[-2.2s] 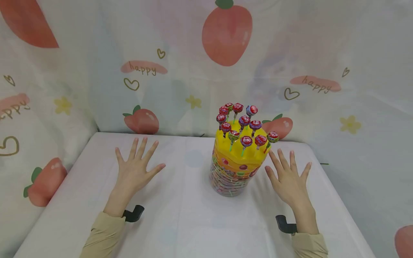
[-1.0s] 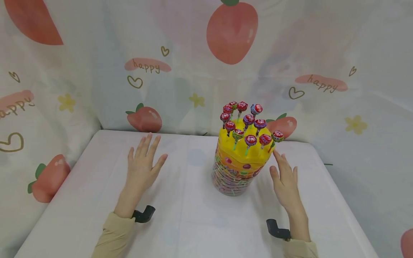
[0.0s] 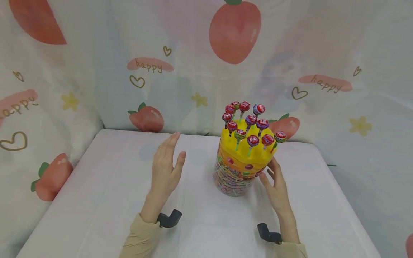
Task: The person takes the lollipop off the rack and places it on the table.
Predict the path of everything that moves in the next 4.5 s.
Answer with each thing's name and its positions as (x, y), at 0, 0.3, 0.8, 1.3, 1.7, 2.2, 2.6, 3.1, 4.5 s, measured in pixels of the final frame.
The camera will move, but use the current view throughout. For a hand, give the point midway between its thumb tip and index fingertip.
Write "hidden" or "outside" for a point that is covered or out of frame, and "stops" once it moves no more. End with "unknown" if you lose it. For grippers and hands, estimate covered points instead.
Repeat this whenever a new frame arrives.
dark red lollipop with yellow stick: (232, 127) (232, 127) (232, 127) (232, 127) (232, 127) (232, 127) (232, 126) (230, 123) (201, 142)
left hand: (190, 143) (196, 139) (205, 132) (220, 129) (233, 128) (238, 127) (239, 127) (237, 124) (209, 141)

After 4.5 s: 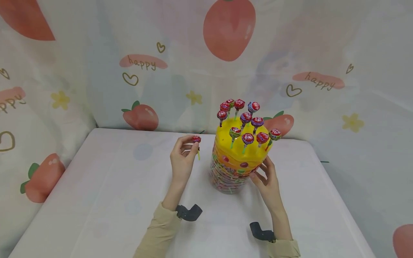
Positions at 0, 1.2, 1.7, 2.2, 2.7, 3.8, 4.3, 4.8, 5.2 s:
dark red lollipop with yellow stick: (196, 140) (194, 151) (194, 157) (193, 160) stops
left hand: (204, 139) (201, 150) (202, 156) (200, 159) (200, 160) (202, 145) (211, 142) (226, 135) (239, 134)

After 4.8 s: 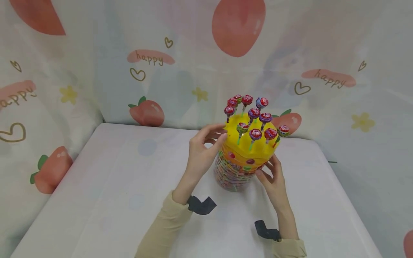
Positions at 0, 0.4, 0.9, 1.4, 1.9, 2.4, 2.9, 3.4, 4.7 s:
green lollipop with green stick: (243, 128) (243, 128) (244, 128) (240, 125) (225, 135) (209, 139) (196, 142) (192, 150) (191, 156)
left hand: (233, 131) (246, 130) (250, 130) (246, 127) (233, 136) (217, 139) (205, 142) (200, 150) (198, 156)

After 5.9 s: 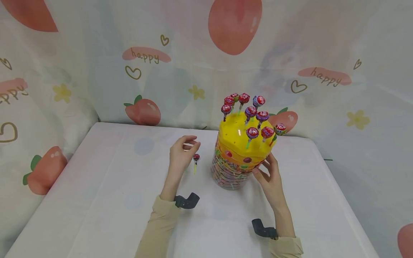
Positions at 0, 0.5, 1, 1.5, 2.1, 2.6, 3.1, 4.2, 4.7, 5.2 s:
purple lollipop with green stick: (252, 133) (252, 133) (252, 133) (252, 133) (254, 133) (248, 132) (228, 144) (185, 143) (177, 151) (175, 152)
left hand: (205, 140) (222, 141) (240, 140) (255, 136) (259, 135) (252, 135) (234, 144) (192, 142) (185, 149) (183, 152)

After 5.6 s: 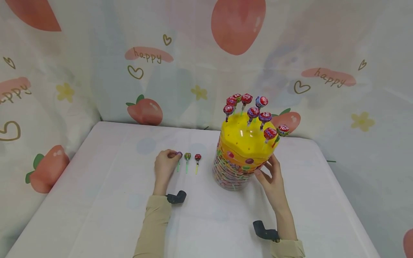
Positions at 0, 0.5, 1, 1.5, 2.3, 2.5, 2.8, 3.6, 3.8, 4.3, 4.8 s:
pink-red lollipop with yellow stick: (270, 133) (270, 133) (270, 133) (270, 133) (270, 133) (270, 133) (270, 133) (272, 133) (272, 132) (259, 137) (233, 146)
left hand: (186, 154) (185, 153) (184, 144) (193, 136) (236, 141) (249, 140) (266, 138) (278, 135) (279, 135) (266, 139) (240, 148)

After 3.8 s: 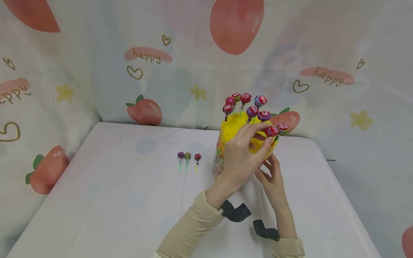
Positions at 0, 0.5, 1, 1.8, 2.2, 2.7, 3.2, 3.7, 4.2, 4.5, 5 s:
pink-red lollipop with yellow stick: (272, 131) (259, 136) (232, 146) (188, 138) (174, 142) (171, 152) (173, 155) (172, 155) (173, 155) hidden hidden
left hand: (278, 134) (265, 138) (240, 147) (196, 138) (182, 141) (179, 150) (181, 153) (179, 153) (179, 143) (187, 138) (198, 134)

